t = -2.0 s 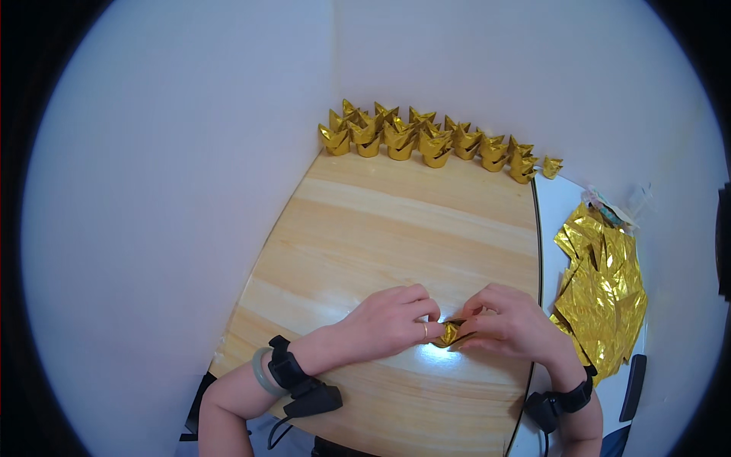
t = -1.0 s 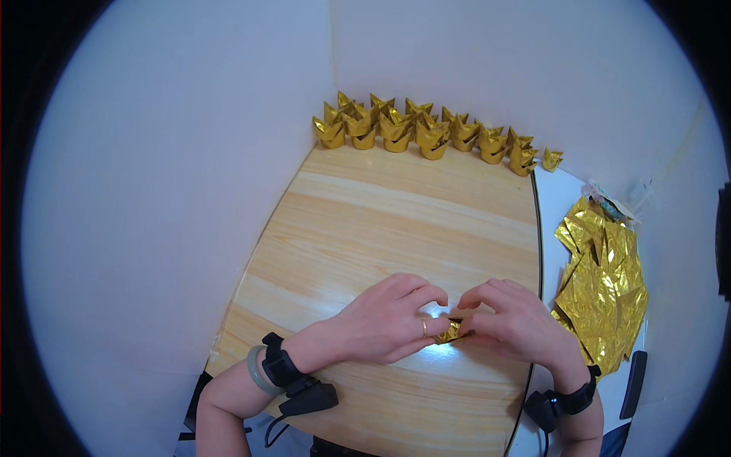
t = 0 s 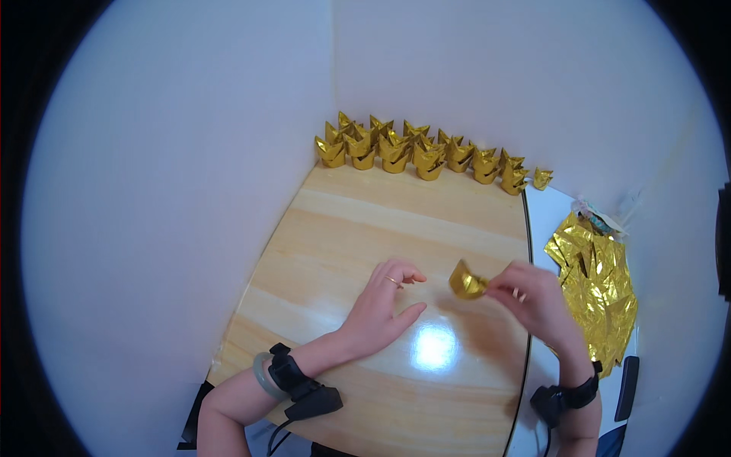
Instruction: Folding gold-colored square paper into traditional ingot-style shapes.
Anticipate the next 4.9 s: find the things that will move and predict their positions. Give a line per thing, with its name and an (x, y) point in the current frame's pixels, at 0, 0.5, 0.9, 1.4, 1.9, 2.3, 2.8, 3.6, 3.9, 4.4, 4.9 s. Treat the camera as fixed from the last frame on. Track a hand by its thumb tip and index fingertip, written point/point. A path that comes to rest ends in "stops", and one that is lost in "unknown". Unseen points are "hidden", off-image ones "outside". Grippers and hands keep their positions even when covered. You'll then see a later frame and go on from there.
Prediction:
gold paper ingot: (467, 283) (464, 178) stops
gold foil paper sheet: hidden hidden hidden hidden (562, 305) (592, 276) (461, 341) (445, 330) (448, 326) (449, 323) (451, 330)
left hand: (421, 307)/(423, 283) (425, 336)/(430, 318) (424, 337)/(430, 320) (418, 335)/(424, 320) (417, 331)/(422, 318) (417, 326)/(424, 308) (409, 315)/(424, 300) (421, 364)/(425, 290) (415, 356)/(414, 283) (409, 384)/(436, 312) (409, 339)/(414, 322)
right hand: (492, 294)/(494, 289) (482, 181)/(481, 177) (480, 175)/(476, 171) (566, 235)/(567, 224) (549, 341)/(572, 296) (602, 292)/(606, 283) (459, 329)/(461, 293) (459, 372)/(472, 300) (465, 385)/(470, 309) (483, 363)/(473, 318) (483, 343)/(484, 317)

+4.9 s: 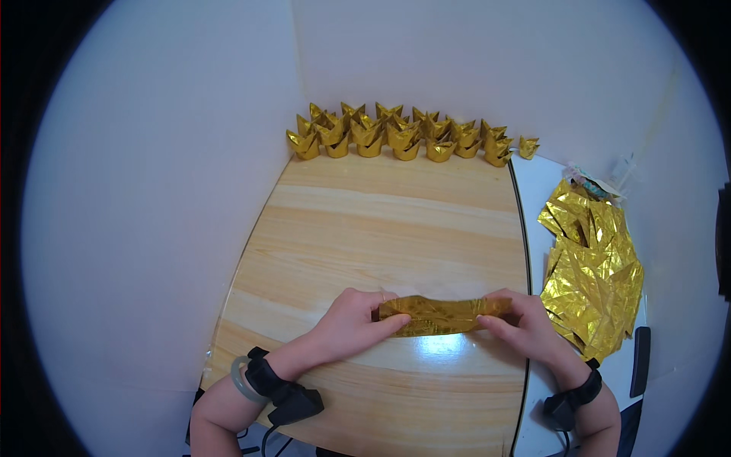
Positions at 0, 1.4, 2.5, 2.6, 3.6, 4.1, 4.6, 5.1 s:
gold foil paper sheet: (442, 315) (439, 300) (441, 299) (441, 297) (443, 304) (442, 305) (445, 305) (452, 303)
left hand: (398, 328)/(402, 311) (392, 288)/(392, 277) (389, 284)/(389, 277) (388, 285)/(388, 277) (398, 326)/(389, 318) (411, 322)/(437, 314) (399, 324)/(435, 325) (401, 331)/(430, 329)
right hand: (478, 326)/(476, 298) (493, 290)/(493, 279) (500, 289)/(501, 283) (501, 289)/(502, 283) (493, 331)/(496, 322) (471, 331)/(454, 313) (482, 344)/(457, 312) (407, 380)/(425, 292)

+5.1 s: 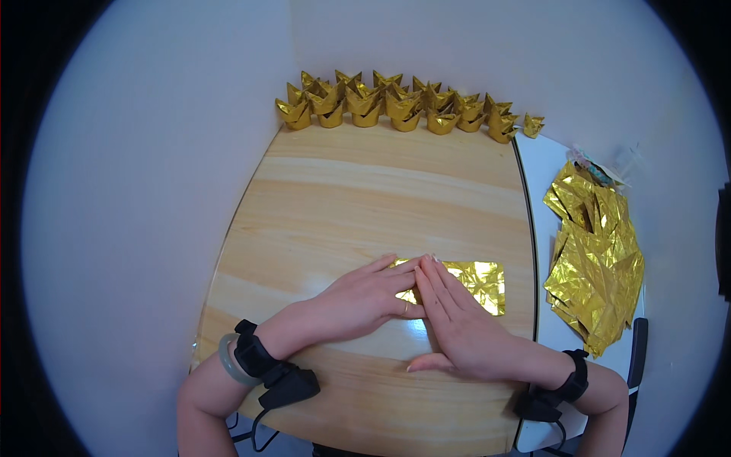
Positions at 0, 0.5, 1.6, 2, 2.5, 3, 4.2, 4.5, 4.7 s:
gold foil paper sheet: (455, 286) (446, 287) (439, 285) (441, 285) (436, 288) (436, 288) (436, 295) (441, 294) (444, 298)
left hand: (399, 315)/(430, 313) (401, 308)/(429, 298) (416, 304)/(420, 268) (406, 305)/(420, 270) (400, 304)/(414, 254) (389, 304)/(380, 259) (393, 314)/(416, 309) (391, 313)/(418, 312) (396, 325)/(410, 312)

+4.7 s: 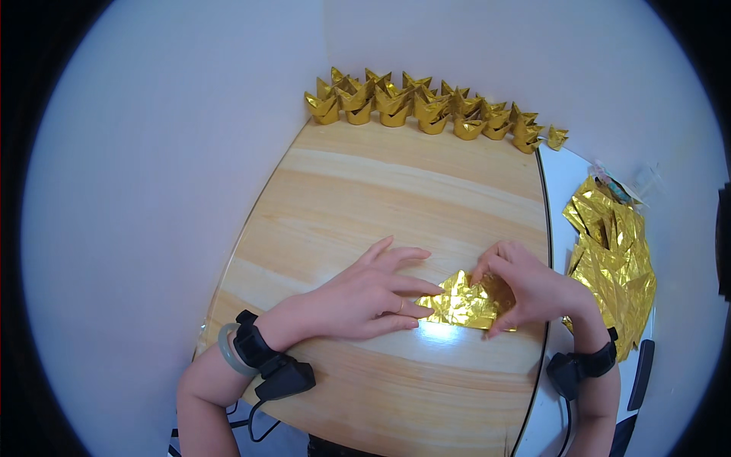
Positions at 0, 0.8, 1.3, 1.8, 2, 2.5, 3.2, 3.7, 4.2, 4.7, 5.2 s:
gold foil paper sheet: (459, 302) (456, 305) (456, 305) (448, 310) (447, 311) (448, 313) (458, 299) (447, 295) (451, 286) (454, 276) (462, 279)
left hand: (409, 325)/(424, 314) (423, 339)/(444, 328) (422, 341)/(458, 326) (421, 322)/(441, 278) (414, 323)/(431, 279) (414, 323)/(430, 287) (409, 312)/(422, 312) (420, 322)/(440, 283) (421, 341)/(434, 268) (445, 321)/(437, 223) (453, 342)/(461, 276)
right hand: (485, 332)/(478, 281) (490, 319)/(485, 304) (476, 303)/(484, 283) (493, 300)/(505, 284) (493, 303)/(505, 290) (484, 319)/(497, 291) (505, 295)/(501, 291) (454, 359)/(457, 281) (468, 350)/(478, 261) (461, 344)/(485, 256) (465, 341)/(488, 255)

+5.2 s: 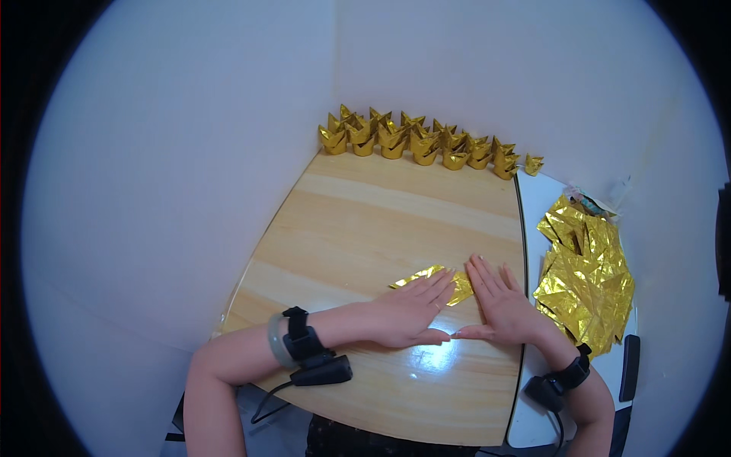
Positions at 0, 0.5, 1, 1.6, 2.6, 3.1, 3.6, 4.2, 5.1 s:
gold foil paper sheet: (450, 284) (449, 285) (442, 285) (452, 303) (445, 315) (444, 314) (446, 309) stops
left hand: (444, 338)/(450, 282) (429, 306)/(429, 283) (425, 309)/(430, 290) (431, 322)/(430, 308) (423, 331)/(436, 319) (417, 333)/(432, 315) (417, 331)/(425, 317) (422, 325)/(436, 307) (407, 332)/(434, 316)
right hand: (455, 338)/(472, 265) (460, 315)/(471, 258) (455, 308)/(454, 287) (465, 314)/(467, 304) (459, 305)/(471, 300) (459, 303)/(471, 297) (447, 301)/(467, 286) stops

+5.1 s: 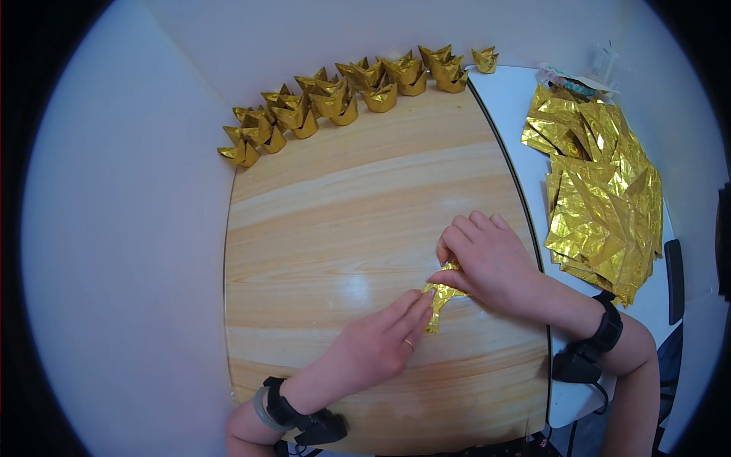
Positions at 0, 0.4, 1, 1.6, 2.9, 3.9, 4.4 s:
gold foil paper sheet: (441, 292) (446, 290) (454, 279) (432, 297) (423, 297) (438, 299) (432, 304)
left hand: (405, 338)/(427, 311) (404, 341)/(425, 310) (410, 338)/(427, 309) (404, 309)/(407, 287) (419, 325)/(412, 282) (438, 294)/(427, 280) (421, 287)/(418, 285)
right hand: (435, 280)/(450, 257) (441, 276)/(452, 256) (467, 239)/(479, 215) (472, 312)/(467, 292) (452, 319)/(446, 309) (449, 305)/(452, 276) (458, 311)/(442, 296)

